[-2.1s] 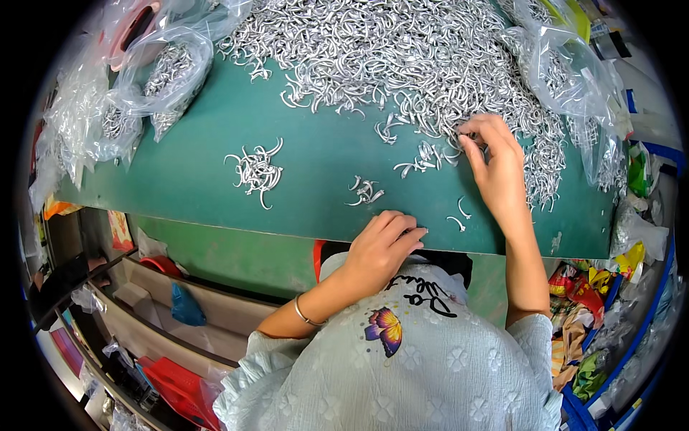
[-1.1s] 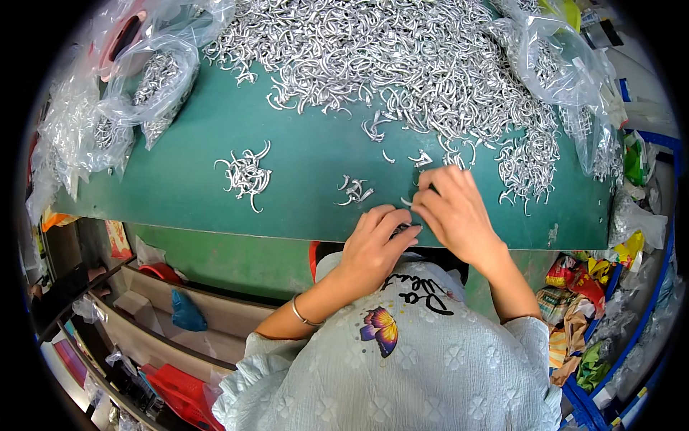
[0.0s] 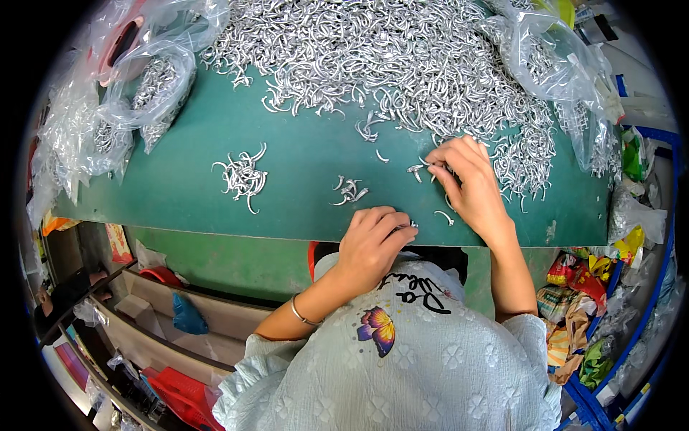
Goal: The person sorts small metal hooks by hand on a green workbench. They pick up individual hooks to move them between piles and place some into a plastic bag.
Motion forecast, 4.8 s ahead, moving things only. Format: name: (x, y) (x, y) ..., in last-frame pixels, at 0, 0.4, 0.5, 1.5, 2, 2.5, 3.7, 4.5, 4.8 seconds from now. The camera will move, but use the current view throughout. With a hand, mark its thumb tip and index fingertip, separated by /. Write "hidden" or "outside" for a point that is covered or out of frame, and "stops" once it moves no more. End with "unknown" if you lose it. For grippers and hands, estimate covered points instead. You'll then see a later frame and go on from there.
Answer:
small curved metal hook: (413, 224) (414, 224) (413, 224) (412, 223) (411, 223) (399, 221) (406, 223) stops
right hand: (433, 170)/(434, 159) (437, 179)/(438, 170) (437, 181)/(438, 172) (442, 171)/(449, 168) (421, 181)/(427, 178) (410, 181)/(416, 177) (454, 173)/(456, 168) (447, 165)/(453, 159) (446, 170)/(453, 164)

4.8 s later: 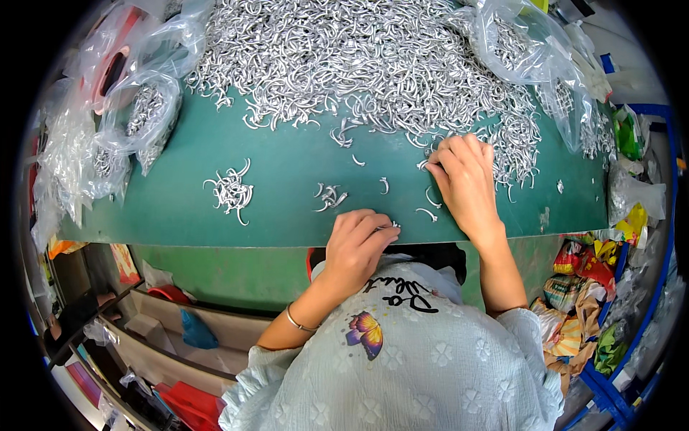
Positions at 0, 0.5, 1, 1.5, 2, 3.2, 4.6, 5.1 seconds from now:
small curved metal hook: (395, 224) (387, 224) (388, 218) (381, 200) (248, 185) hidden hidden hidden
small curved metal hook: (423, 164) (387, 183) (389, 183) (388, 178) hidden hidden hidden hidden
left hand: (390, 240)/(394, 230) (383, 243)/(388, 230) (383, 241)/(387, 225) (378, 215)/(375, 206) (241, 184)/(240, 172) (520, 225)/(542, 221) (491, 193)/(501, 178) (374, 194)/(374, 170)
right hand: (427, 168)/(433, 161) (387, 190)/(392, 176) (394, 188)/(395, 177) (392, 182)/(395, 172) (388, 196)/(389, 186) (516, 180)/(511, 179) (567, 175)/(575, 173) (437, 185)/(438, 170)

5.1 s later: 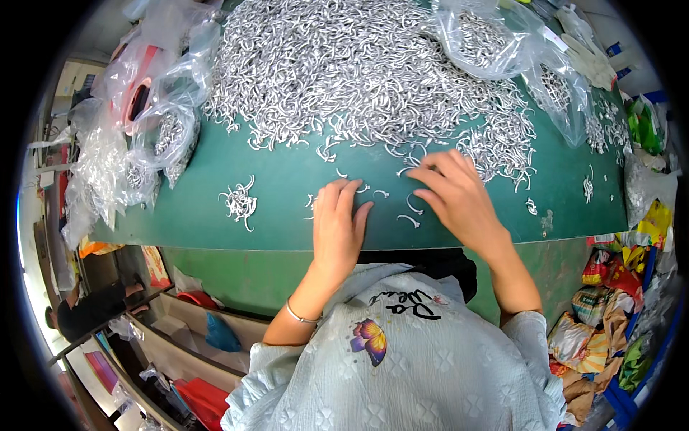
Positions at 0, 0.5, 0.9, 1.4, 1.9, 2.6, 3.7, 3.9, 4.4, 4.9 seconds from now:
small bunch of metal hooks: (381, 193) (388, 203) (385, 202) (381, 208) (342, 206) (326, 202) hidden hidden hidden hidden
left hand: (365, 204)/(361, 181) (386, 207)/(393, 191) (383, 207)/(390, 187) (380, 212)/(383, 197) (337, 208)/(344, 194) (332, 217)/(317, 195) (355, 221)/(354, 209) (364, 234)/(363, 225) (372, 242)/(370, 233) (369, 240)/(367, 231)
right hand: (423, 192)/(420, 177) (424, 202)/(428, 195) (423, 206)/(426, 189) (413, 216)/(414, 202) (411, 209)/(412, 193) (400, 206)/(401, 192) (358, 169)/(341, 154) (370, 171)/(359, 156) (367, 176)/(365, 168) (383, 175)/(377, 166)

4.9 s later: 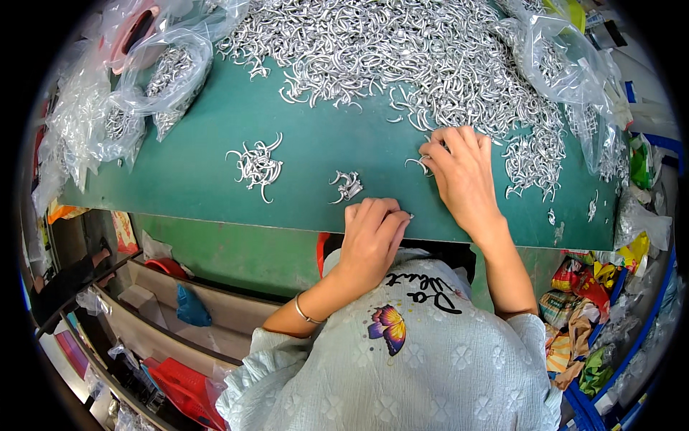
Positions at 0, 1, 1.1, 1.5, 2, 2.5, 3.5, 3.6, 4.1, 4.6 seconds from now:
small curved metal hook: hidden (449, 165) (442, 162) (445, 169) (416, 199) (419, 201) (366, 183) hidden hidden hidden
left hand: (402, 225)/(405, 216) (410, 223)/(419, 209) (410, 225)/(420, 210) (411, 225)/(420, 211) (409, 228)/(419, 214) (408, 209)/(419, 192) (365, 190)/(368, 172) (374, 196)/(377, 178) (376, 178)/(388, 156) (384, 160)/(391, 152)
right hand: (431, 160)/(428, 149) (448, 173)/(454, 169) (443, 170)/(450, 165) (438, 179)/(447, 171) (435, 157)/(439, 149) (459, 160)/(460, 159) (383, 195)/(380, 180) (420, 170)/(424, 152) (443, 173)/(447, 158) (463, 200)/(470, 184)

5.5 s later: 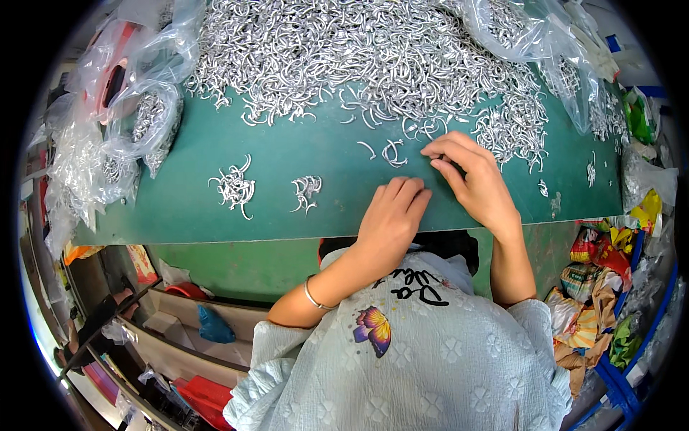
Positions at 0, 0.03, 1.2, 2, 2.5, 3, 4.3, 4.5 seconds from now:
left hand: (415, 211)/(427, 190) (413, 214)/(426, 193) (392, 199)/(399, 185) (394, 201)/(401, 187) (393, 206)/(397, 181) (395, 203)/(402, 177) (381, 193)/(389, 176) (382, 183)/(386, 168)
right hand: (435, 164)/(430, 151) (435, 163)/(430, 150) (430, 159)/(434, 154) (419, 152)/(425, 148) (405, 177)/(406, 172) (411, 142)/(415, 139) (434, 164)/(437, 157) (440, 156)/(444, 150)

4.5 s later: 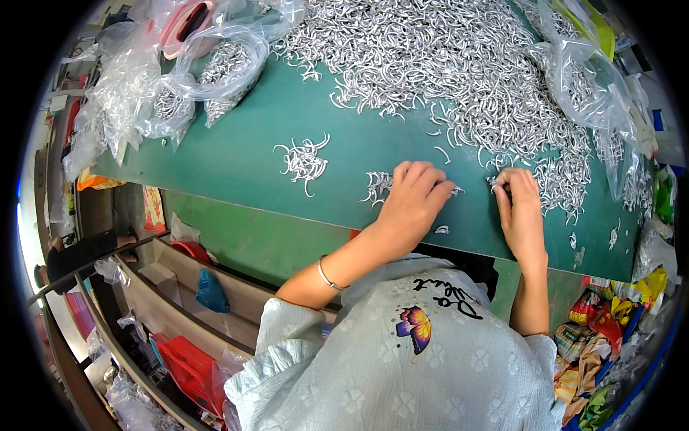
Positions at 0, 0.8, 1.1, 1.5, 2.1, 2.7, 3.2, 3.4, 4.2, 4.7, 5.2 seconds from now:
tangled metal hooks: (494, 181) (500, 179) (414, 155) (340, 145) (340, 145) (342, 146) (342, 151) hidden hidden hidden hidden
small curved metal hook: hidden hidden hidden hidden hidden (349, 144) (366, 149) (380, 164) stops
left hand: (442, 199)/(451, 186) (435, 202)/(446, 188) (433, 211)/(445, 191) (435, 214)/(451, 197) (444, 213)/(454, 194) (327, 151)/(331, 136) (335, 159)/(344, 143) (334, 160)/(342, 143) (384, 192)/(394, 180) (448, 212)/(463, 198) (441, 204)/(446, 196)
right hand: (497, 188)/(501, 184) (495, 182)/(498, 178) (414, 157)/(419, 151) (420, 149)/(415, 138) (465, 199)/(462, 181) (361, 147)/(359, 140) (386, 147)/(385, 142) (413, 173)/(409, 164) (471, 215)/(474, 193) (490, 206)/(496, 199) (488, 206)/(491, 198)

